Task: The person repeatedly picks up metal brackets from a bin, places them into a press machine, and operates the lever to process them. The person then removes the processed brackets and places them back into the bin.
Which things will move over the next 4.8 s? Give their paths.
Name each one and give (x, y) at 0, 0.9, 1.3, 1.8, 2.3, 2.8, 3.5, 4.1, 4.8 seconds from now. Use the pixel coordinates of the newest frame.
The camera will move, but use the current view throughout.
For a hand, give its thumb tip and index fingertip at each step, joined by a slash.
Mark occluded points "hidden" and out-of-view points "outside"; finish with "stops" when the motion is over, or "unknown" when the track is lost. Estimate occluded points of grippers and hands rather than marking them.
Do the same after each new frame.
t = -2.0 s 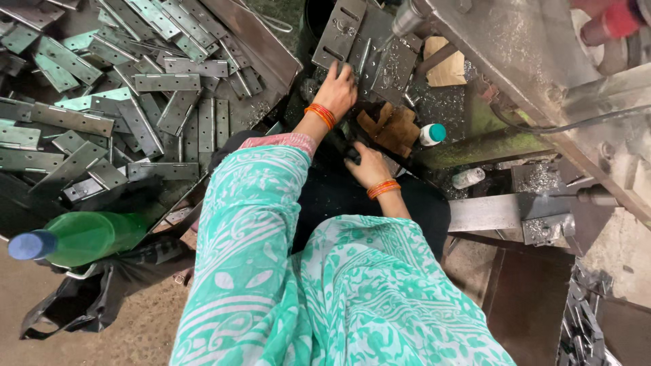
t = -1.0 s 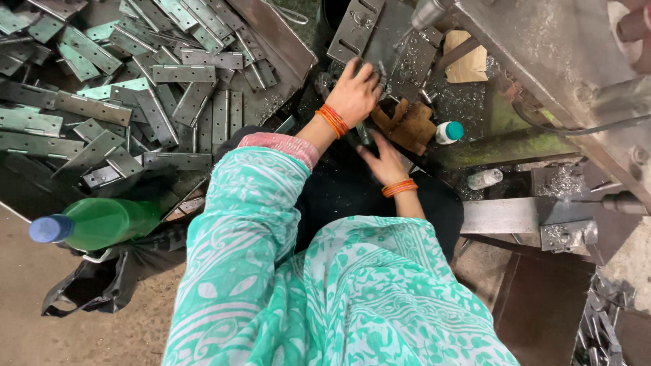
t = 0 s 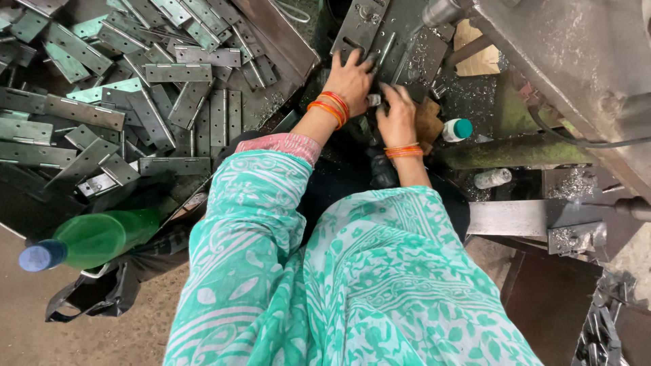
bent metal lever with black grip: (370, 142) (363, 139) (354, 148) (354, 153) (360, 145) (354, 150) (346, 124) (355, 122) (353, 127)
steel hinge bracket: (388, 55) (392, 43) (392, 36) (401, 28) (396, 30) (401, 22) stops
left hand: (367, 100)/(367, 76) (374, 74)/(370, 70) (377, 71)/(372, 63) (383, 62)/(380, 57) (379, 68)/(378, 52) (382, 59)/(381, 44) (172, 117)/(157, 100) (189, 119)/(183, 106) (177, 121)/(174, 111)
right hand: (381, 106)/(383, 84) (364, 166)/(372, 149) (347, 184)/(355, 162) (345, 185)/(357, 163) (359, 170)/(367, 151) (347, 184)/(351, 166) (349, 158)/(354, 141) stops

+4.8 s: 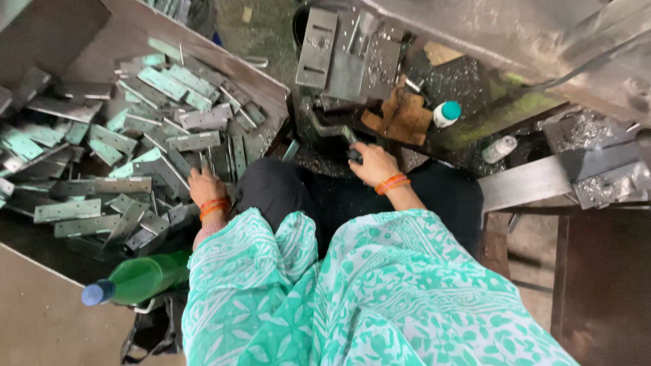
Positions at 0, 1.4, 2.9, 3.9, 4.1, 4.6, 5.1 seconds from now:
bent metal lever with black grip: (344, 132) (346, 130) (344, 118) (340, 125) (339, 125) (340, 124) (340, 119)
steel hinge bracket: (193, 141) (192, 133) (226, 96) (269, 106) (269, 102) (278, 102) (283, 97)
left hand: (213, 174)/(209, 167) (205, 143)/(208, 124) (208, 114)/(183, 88) (243, 120)/(232, 99) (242, 122)/(232, 100) (251, 107)/(238, 88) (258, 100)/(244, 80)
right hand: (351, 160)/(354, 146) (354, 166)/(356, 148) (345, 158)/(346, 138) (343, 163)/(343, 147) (343, 162)/(341, 145) (345, 158)/(343, 143) (345, 157)/(343, 139)

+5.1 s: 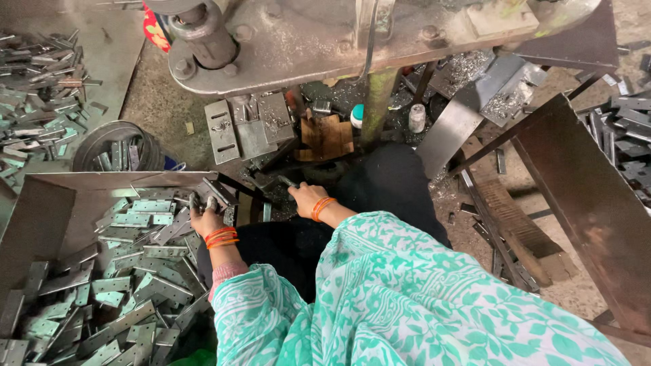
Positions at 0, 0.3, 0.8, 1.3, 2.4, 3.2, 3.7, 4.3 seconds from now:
bent metal lever with black grip: (280, 180) (276, 179) (276, 177) (280, 178) (291, 174) (294, 172) stops
steel hinge bracket: (217, 194) (211, 195) (212, 191) (209, 189) (220, 192) (260, 128) (268, 122) (259, 116)
left hand: (212, 201)/(194, 192) (210, 198)/(190, 190) (209, 195)/(188, 186) (211, 195)/(190, 188) (235, 191)/(215, 186) (284, 165)/(266, 153) (281, 150)/(273, 143) (268, 139)/(265, 136)
right hand: (301, 207)/(292, 193) (299, 207)/(291, 194) (299, 206)/(290, 192) (305, 207)/(294, 194) (314, 204)/(304, 187) (316, 203)/(305, 180) (323, 205)/(313, 183) (314, 195)/(309, 177)

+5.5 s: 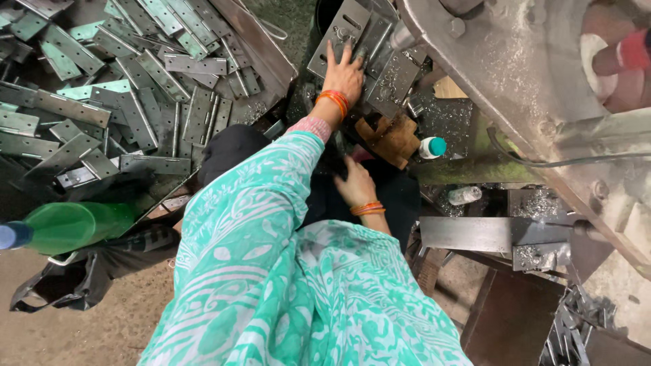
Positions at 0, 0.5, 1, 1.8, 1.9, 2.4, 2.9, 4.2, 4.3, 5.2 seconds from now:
bent metal lever with black grip: (340, 147) (332, 157) (349, 142) (350, 142) (350, 142) (350, 142) (338, 161) (335, 152) (338, 149) (320, 143)
steel hinge bracket: (378, 45) (383, 36) (358, 80) (371, 107) (378, 105) (360, 78) (364, 75) (380, 45) (379, 47) (383, 33)
left hand: (360, 79)/(356, 73) (362, 68)/(364, 57) (341, 115)/(338, 109) (354, 98)/(353, 90) (357, 95)/(357, 81) (350, 118)/(354, 89) (348, 99)/(351, 87) (355, 86)/(356, 79) (358, 81)/(357, 72) (249, 115)/(237, 97)
right hand: (334, 177)/(343, 157) (322, 188)/(328, 170) (341, 174)/(348, 156) (380, 123)/(394, 109) (388, 118)/(400, 107) (357, 126)/(365, 97) (327, 194)/(339, 172) (324, 186)/(331, 168) (333, 177)/(339, 160) (328, 174)/(332, 160)

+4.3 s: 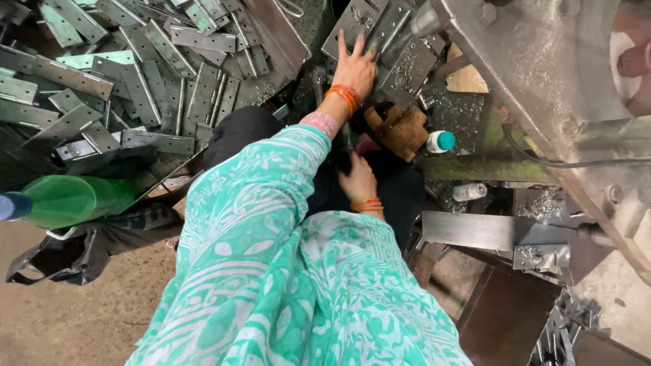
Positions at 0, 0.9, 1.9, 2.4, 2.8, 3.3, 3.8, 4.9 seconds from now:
bent metal lever with black grip: (347, 137) (330, 130) (341, 125) (352, 144) (350, 137) (347, 138) (350, 131) (346, 144)
steel hinge bracket: (393, 34) (397, 19) (397, 19) (397, 19) (397, 19) (397, 19) hidden hidden
steel hinge bracket: hidden hidden (213, 85) (376, 64) (377, 59) (380, 48) (379, 56) (389, 38)
left hand: (372, 67)/(371, 58) (257, 96)/(246, 76) (224, 90)/(197, 71) (368, 103)/(366, 91) (365, 90)/(362, 90) (362, 91)/(369, 80) (360, 95)/(368, 91) (371, 64)/(365, 62)
right hand: (339, 165)/(347, 149) (336, 163)/(341, 148) (343, 163)/(348, 147) (348, 164)/(355, 146) (347, 166)/(356, 146) (336, 175)/(344, 156) (348, 161)/(359, 142) (330, 174)/(337, 158)

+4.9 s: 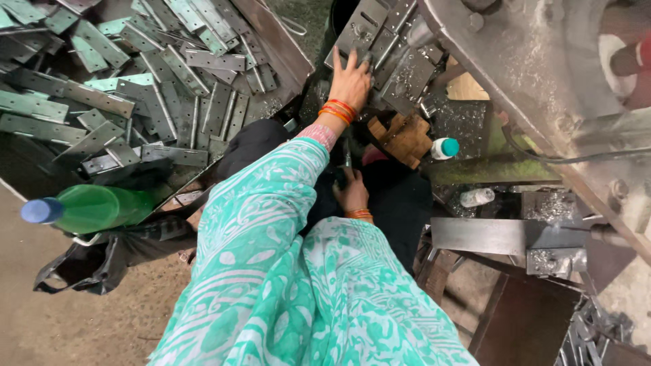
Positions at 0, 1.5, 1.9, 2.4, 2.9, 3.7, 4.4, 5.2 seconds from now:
steel hinge bracket: (386, 53) (381, 50) (386, 51) (383, 48) (391, 39) (393, 39) (371, 90) (386, 104)
left hand: (370, 78)/(364, 76) (361, 84)/(363, 76) (362, 83)/(365, 78) (366, 76)/(364, 69) (373, 65)/(372, 60) (375, 62)/(373, 54) (349, 115)/(343, 110) (372, 93)/(351, 94)
right hand: (332, 184)/(339, 168) (335, 180)/(344, 161) (339, 176)/(350, 158) (334, 177)/(340, 159) (327, 186)/(337, 169) (328, 183)/(337, 166) (350, 173)/(354, 157) (400, 120)/(407, 113)

